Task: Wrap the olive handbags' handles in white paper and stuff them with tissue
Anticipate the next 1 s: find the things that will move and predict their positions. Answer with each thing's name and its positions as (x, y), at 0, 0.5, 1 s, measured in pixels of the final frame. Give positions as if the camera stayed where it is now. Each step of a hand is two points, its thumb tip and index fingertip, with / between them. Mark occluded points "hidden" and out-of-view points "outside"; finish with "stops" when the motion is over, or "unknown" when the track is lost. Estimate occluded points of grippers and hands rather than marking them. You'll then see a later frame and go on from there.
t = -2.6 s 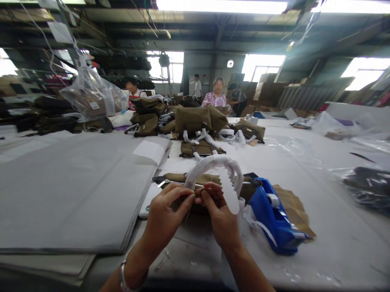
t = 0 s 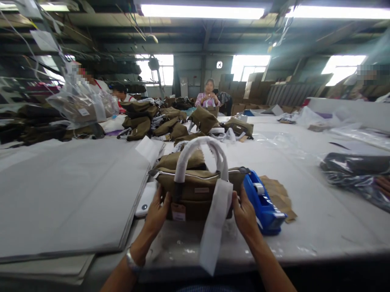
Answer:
olive handbag with tag and loose white paper strip: (200, 195) (204, 206) (197, 206)
left hand: (169, 191)/(167, 180) (193, 206)/(193, 185) (185, 200)/(185, 182)
right hand: (235, 190)/(234, 179) (232, 178)/(234, 171) (189, 193)/(191, 180)

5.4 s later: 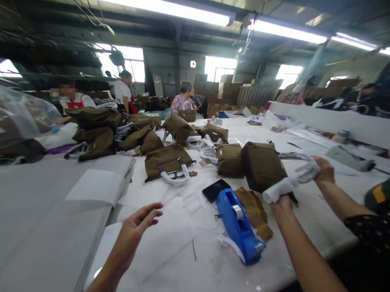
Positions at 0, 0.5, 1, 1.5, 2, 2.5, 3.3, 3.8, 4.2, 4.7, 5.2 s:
olive handbag with white-wrapped handles and open zipper: (168, 161) (168, 161) (164, 172) (155, 203) (142, 228) (134, 271) (175, 241) (170, 257) (140, 281) (140, 284) outside
coiled black shoulder strap: hidden hidden hidden hidden hidden (150, 281) hidden hidden (78, 196) hidden hidden
left hand: (155, 210)/(159, 206) (179, 185)/(180, 180) unknown

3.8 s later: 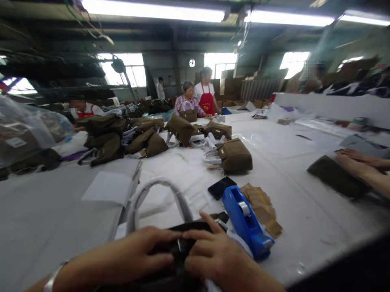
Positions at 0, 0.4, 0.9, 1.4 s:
olive handbag with white-wrapped handles and open zipper: (177, 251) (149, 272) (148, 274) outside
right hand: (189, 268)/(187, 269) (197, 264)/(186, 270) (185, 267)/(176, 268) outside

